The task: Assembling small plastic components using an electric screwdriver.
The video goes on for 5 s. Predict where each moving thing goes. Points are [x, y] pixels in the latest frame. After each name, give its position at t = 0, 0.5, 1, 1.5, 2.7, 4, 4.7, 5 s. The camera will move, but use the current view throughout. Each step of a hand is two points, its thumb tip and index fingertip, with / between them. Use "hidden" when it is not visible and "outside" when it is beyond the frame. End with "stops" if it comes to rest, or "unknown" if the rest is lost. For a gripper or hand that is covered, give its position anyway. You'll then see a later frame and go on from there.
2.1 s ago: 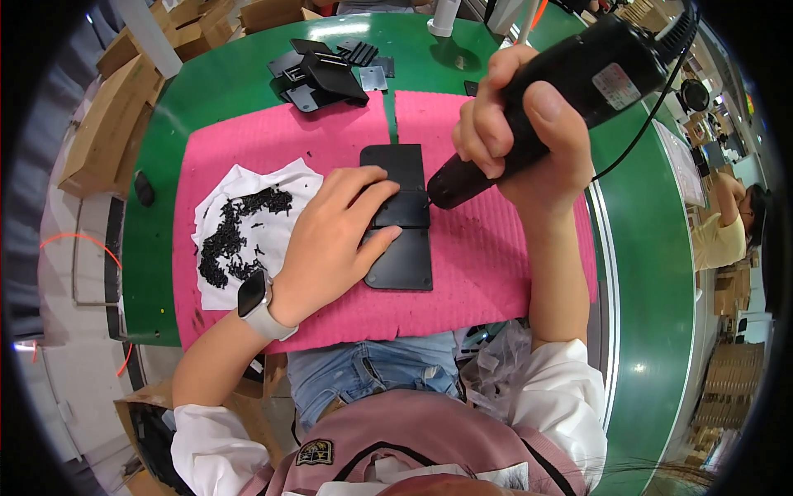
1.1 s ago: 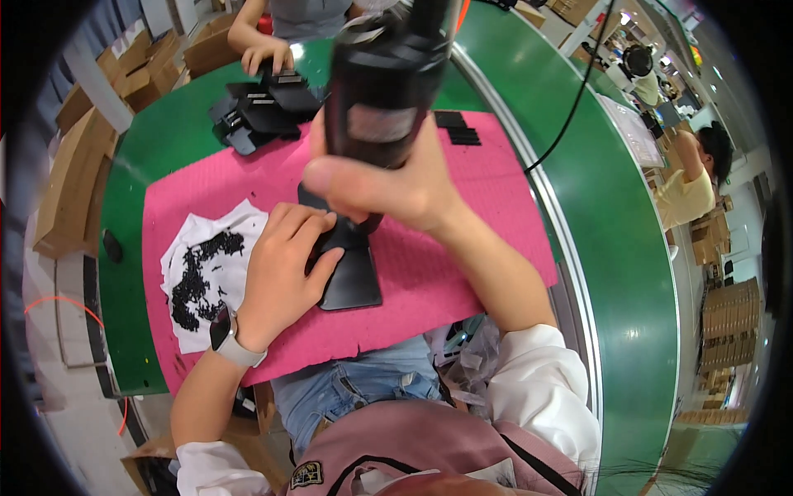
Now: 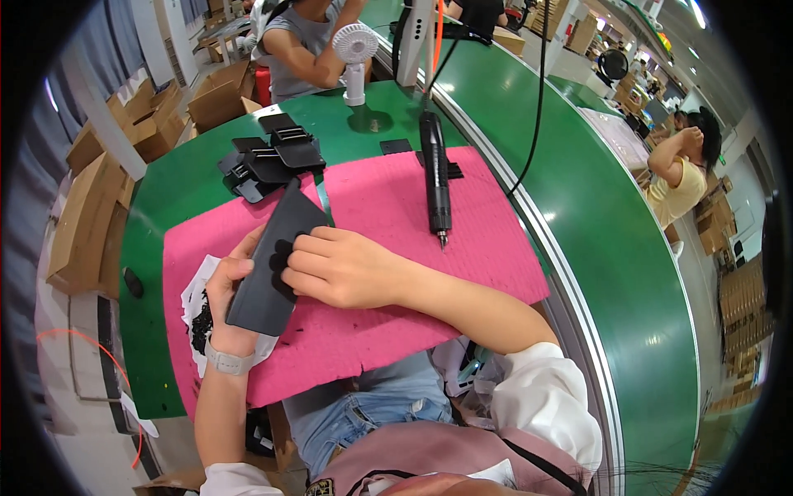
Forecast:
black hinged plastic stand: [278, 260] [291, 274] [155, 438] hidden hidden hidden hidden hidden
black hinged plastic stand: hidden hidden hidden hidden [218, 237] [260, 271] [284, 302] [309, 298]
small black cover plate: hidden hidden hidden hidden hidden [262, 268] [287, 302] [307, 294]
left hand: [242, 263]/[272, 227] [288, 274]/[281, 263] [158, 446]/[154, 438] outside [216, 235]/[218, 215] [258, 273]/[264, 244] [290, 297]/[289, 254] [225, 301]/[215, 294]
right hand: [308, 292]/[293, 274] [325, 314]/[318, 289] [356, 209]/[349, 211] [321, 246]/[318, 242] [246, 286]/[233, 221] [283, 254]/[275, 243] [302, 293]/[293, 231] [320, 282]/[319, 231]

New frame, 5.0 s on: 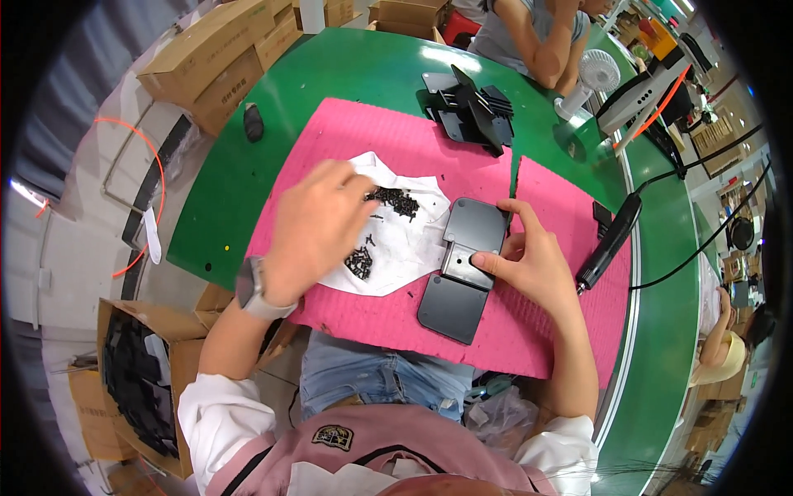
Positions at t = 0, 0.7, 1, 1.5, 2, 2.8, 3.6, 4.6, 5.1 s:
black electric screwdriver: [610, 242] [605, 238] [596, 215] [655, 165] [710, 244] [629, 227] [632, 243] [672, 269] [645, 264]
small black cover plate: [468, 265] [474, 268] [474, 268] [474, 268] [474, 268] [474, 268] [471, 265] [488, 274] [488, 274]
left hand: [371, 211]/[365, 198] [346, 197]/[341, 191] [341, 197]/[338, 189] [448, 201]/[446, 200] [470, 239]/[467, 235] [455, 257]/[451, 250] [449, 261]/[434, 260] [447, 242]/[440, 246] [459, 273]/[452, 269]
right hand: [478, 259]/[500, 212] [594, 227]/[619, 236] [585, 204]/[593, 205] [627, 127]/[595, 77] [685, 194]/[652, 143] [635, 165]/[599, 141] [584, 238]/[573, 209] [676, 255]/[640, 214] [665, 257]/[635, 218]

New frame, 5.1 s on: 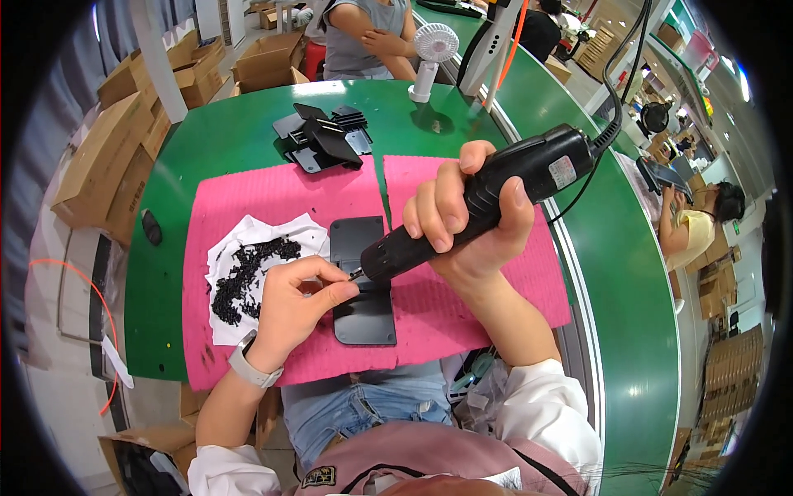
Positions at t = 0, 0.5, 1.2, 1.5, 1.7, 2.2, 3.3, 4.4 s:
black electric screwdriver: [477, 201] [449, 213] [426, 191] [387, 179] [382, 177] [371, 183] [358, 186] [342, 188]
left hand: [352, 288]/[347, 287] [352, 290]/[339, 289] [349, 276]/[341, 262] [343, 279]/[335, 265] [340, 278]/[334, 264] [344, 280]/[341, 262] [333, 283]/[333, 269] [336, 282]/[333, 262]
right hand: [524, 179]/[472, 162] [506, 178]/[441, 165] [410, 188]/[383, 168] [323, 224]/[333, 195] [320, 230]/[324, 199] [322, 268]/[306, 219] [342, 273]/[309, 240] [295, 239]/[298, 204]

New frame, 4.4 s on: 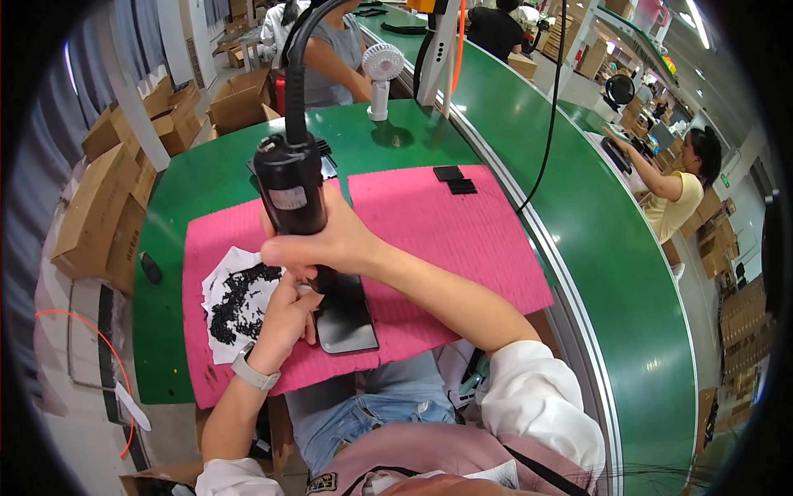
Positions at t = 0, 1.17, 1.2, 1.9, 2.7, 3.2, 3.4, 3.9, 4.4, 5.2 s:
black electric screwdriver: [297, 208] [289, 220] [289, 221] [305, 210] [408, 170] [430, 189] [445, 196] [464, 173] [444, 189] [445, 194]
black hinged plastic stand: [342, 300] [344, 303] [345, 304] [344, 302] [344, 299] [337, 286] [303, 288] hidden hidden hidden
black hinged plastic stand: [288, 170] [288, 170] [288, 170] [288, 170] [288, 170] [288, 170] [288, 170] [288, 170] [288, 170] [262, 210]
small black cover plate: hidden hidden hidden [346, 293] [348, 293] [342, 288] [307, 286] hidden hidden hidden
left hand: [318, 297]/[314, 279] [318, 295]/[313, 283] [318, 296]/[313, 283] [319, 295]/[320, 280] [328, 292]/[324, 287] [331, 288]/[315, 258] [304, 297]/[280, 260] outside outside [248, 214]/[262, 205]
right hand: [263, 255]/[265, 227] [304, 200]/[262, 230] [285, 229]/[261, 239] [267, 271]/[273, 251] [379, 156]/[353, 141] [418, 191]/[428, 147] [424, 192]/[425, 152] [445, 167]/[451, 137] [421, 174]/[414, 137] [307, 230]/[276, 200]

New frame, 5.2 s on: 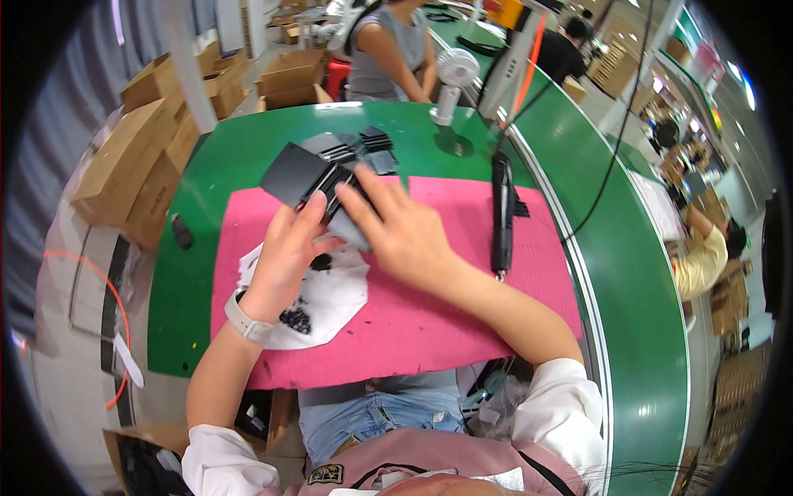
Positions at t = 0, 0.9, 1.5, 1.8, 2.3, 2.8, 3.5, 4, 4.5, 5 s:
black electric screwdriver: [502, 213] [502, 213] [502, 213] [502, 213] [502, 213] [502, 213] [502, 213] [491, 213] [471, 175] [471, 149]
black hinged plastic stand: [322, 192] [352, 249] [363, 258] [368, 258] [373, 265] [378, 268] [449, 266] stops
small black cover plate: hidden [524, 210] [476, 199] [371, 253] [380, 253] [386, 265] [435, 259] stops
left hand: [318, 196]/[329, 189] [338, 246]/[344, 227] [351, 254]/[357, 232] [354, 250]/[365, 239] [361, 258]/[371, 250] [360, 270]/[366, 249] [259, 295]/[254, 283] [258, 271]/[253, 270] [268, 258]/[266, 258] [372, 237]/[374, 236]
right hand: [371, 223]/[348, 186] [522, 220]/[527, 206] [491, 205]/[473, 206] [394, 268]/[382, 240] [397, 275]/[397, 253] [382, 291]/[384, 268] [445, 245]/[448, 229] [480, 197]/[508, 189] [463, 146]/[459, 155] [489, 117]/[452, 105]

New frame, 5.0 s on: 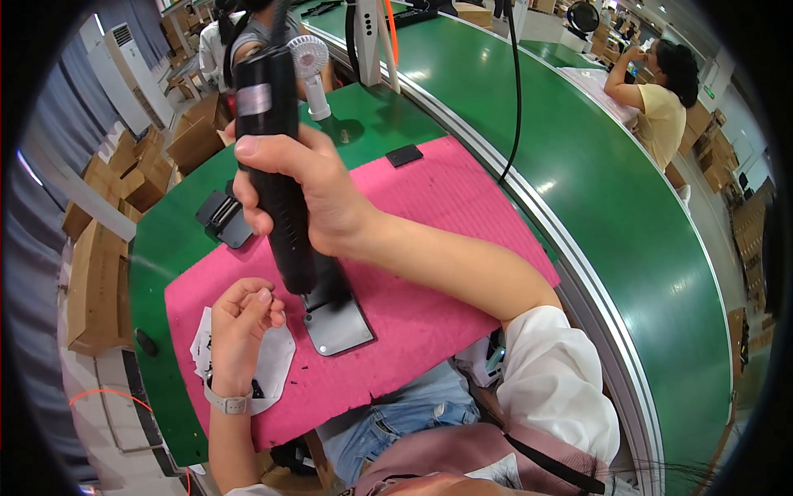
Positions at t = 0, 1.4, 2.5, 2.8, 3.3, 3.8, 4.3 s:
black electric screwdriver: [275, 171] [300, 177] [360, 177] [336, 182] [311, 191] [365, 185] [363, 198]
left hand: [265, 292]/[270, 287] [262, 307]/[261, 295] [309, 294]/[308, 305] [312, 295]/[310, 307] [309, 290]/[305, 307] [297, 298]/[304, 291] [310, 313]/[320, 309]
right hand: [247, 138]/[231, 141] [255, 157]/[249, 165] [331, 170]/[299, 169] [274, 235]/[279, 213] [262, 240]/[277, 230] [348, 161]/[313, 166] [370, 152]/[322, 163]

